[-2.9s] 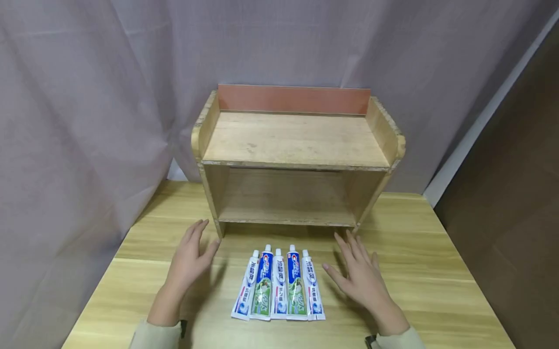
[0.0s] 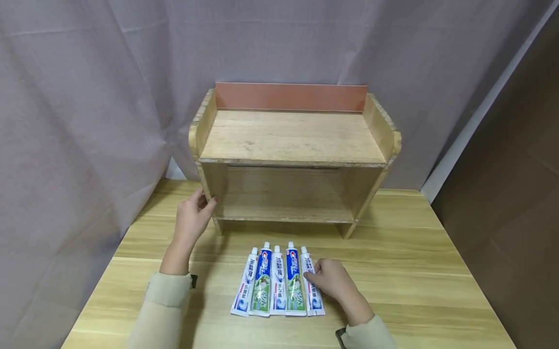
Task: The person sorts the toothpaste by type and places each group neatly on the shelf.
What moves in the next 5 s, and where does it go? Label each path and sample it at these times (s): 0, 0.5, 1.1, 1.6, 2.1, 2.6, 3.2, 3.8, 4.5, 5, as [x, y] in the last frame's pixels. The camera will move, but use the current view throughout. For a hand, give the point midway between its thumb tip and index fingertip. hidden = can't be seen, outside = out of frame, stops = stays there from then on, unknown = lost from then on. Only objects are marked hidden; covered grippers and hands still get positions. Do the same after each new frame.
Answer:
white toothpaste tube with blue lettering: [311, 283] [313, 283] [312, 282] [312, 282] [316, 283] [316, 279] [318, 275] [318, 272] [319, 266] [322, 263]
right hand: [319, 275] [319, 275] [320, 274] [319, 274] [322, 273] [323, 270] [324, 266] [325, 262] [327, 257] [329, 254]

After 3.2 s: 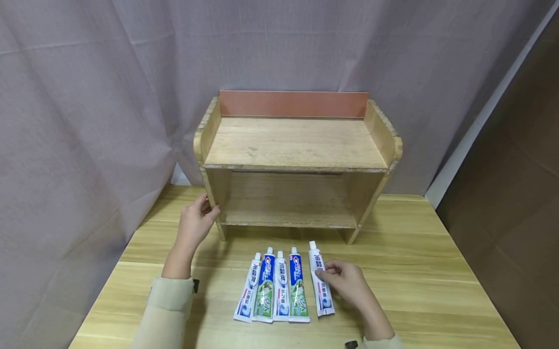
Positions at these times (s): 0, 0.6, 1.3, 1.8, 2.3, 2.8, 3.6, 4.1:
white toothpaste tube with blue lettering: [321, 280] [321, 277] [322, 271] [325, 267] [327, 264] [330, 261] [330, 251] [333, 246]
right hand: [327, 271] [328, 267] [329, 261] [331, 258] [335, 256] [337, 252] [338, 243] [341, 238]

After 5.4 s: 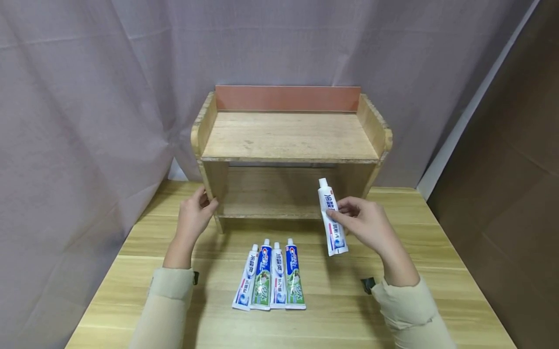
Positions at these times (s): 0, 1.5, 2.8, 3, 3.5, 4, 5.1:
white toothpaste tube with blue lettering: [332, 219] [336, 203] [337, 183] [336, 178] [336, 172] [335, 166] [333, 148]
right hand: [340, 212] [343, 196] [344, 177] [343, 173] [343, 166] [343, 160] [341, 142]

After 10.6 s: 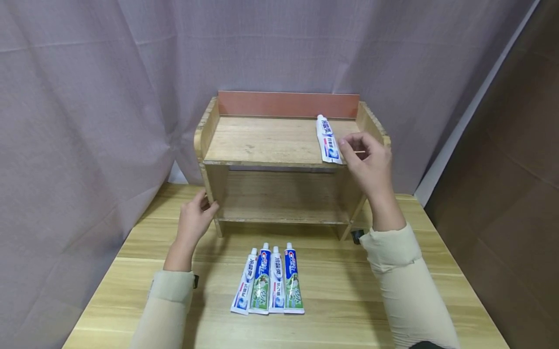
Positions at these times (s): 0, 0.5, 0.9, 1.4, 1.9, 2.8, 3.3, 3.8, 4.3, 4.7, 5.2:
right hand: [351, 142] [355, 148] [357, 153] [353, 164] [350, 173] [330, 201] [319, 220] [312, 236] [310, 240] [303, 251] [301, 258]

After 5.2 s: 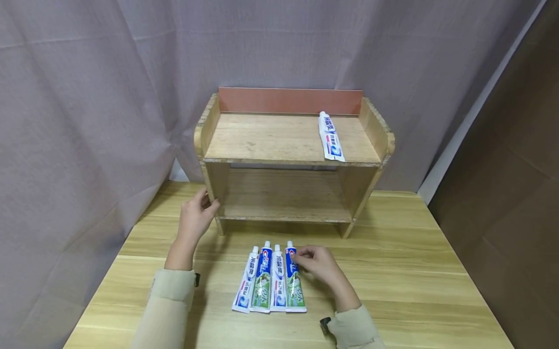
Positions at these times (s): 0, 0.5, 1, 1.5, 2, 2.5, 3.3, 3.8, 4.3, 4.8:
right hand: [303, 256] [302, 264] [302, 274] [304, 275] [307, 274] [307, 274] [309, 273] [309, 270] stops

